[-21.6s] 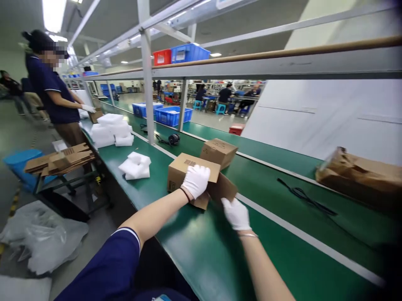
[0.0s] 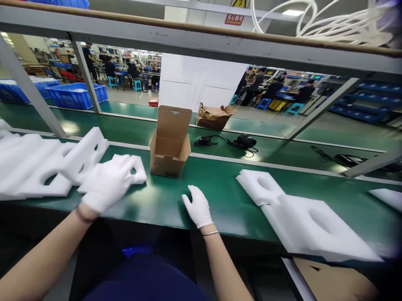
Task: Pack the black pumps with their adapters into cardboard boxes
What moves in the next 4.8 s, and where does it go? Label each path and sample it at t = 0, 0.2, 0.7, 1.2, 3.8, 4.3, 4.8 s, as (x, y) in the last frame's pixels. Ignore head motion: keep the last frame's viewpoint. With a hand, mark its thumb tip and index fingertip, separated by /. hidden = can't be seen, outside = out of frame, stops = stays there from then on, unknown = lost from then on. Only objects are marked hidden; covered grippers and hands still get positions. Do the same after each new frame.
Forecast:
open brown cardboard box: (170, 152) (170, 150) (167, 145) (157, 142) (161, 138) stops
black pump: (246, 141) (246, 141) (246, 141) (246, 141) (163, 190) (159, 186) (155, 181)
white foam insert with round hole: (320, 226) (320, 226) (320, 226) (320, 226) (326, 230) (243, 159) (173, 202)
left hand: (141, 173)/(145, 166) (167, 163)/(172, 152) (169, 160)/(172, 149) (149, 150)/(157, 147) (154, 189)/(155, 181) unknown
right hand: (183, 197)/(186, 187) (192, 209)/(195, 200) (201, 211)/(203, 203) (179, 144)/(180, 139) (266, 184)/(282, 190) (228, 175)/(241, 168) (184, 182)/(175, 185)

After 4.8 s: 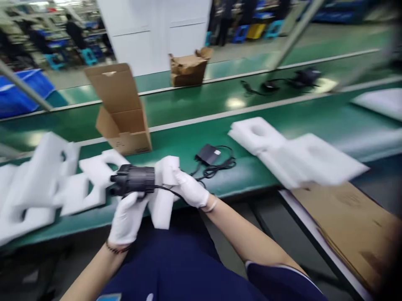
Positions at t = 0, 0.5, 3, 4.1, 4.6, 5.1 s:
black pump: (134, 180) (146, 190) (140, 197) stops
white foam insert with cutout: (104, 167) (104, 167) (119, 196) (123, 208) stops
left hand: (137, 191)/(136, 183) (152, 199)/(132, 192) (108, 187)/(108, 173) unknown
right hand: (168, 167)/(160, 173) (166, 167)/(155, 172) (159, 161)/(160, 158) unknown

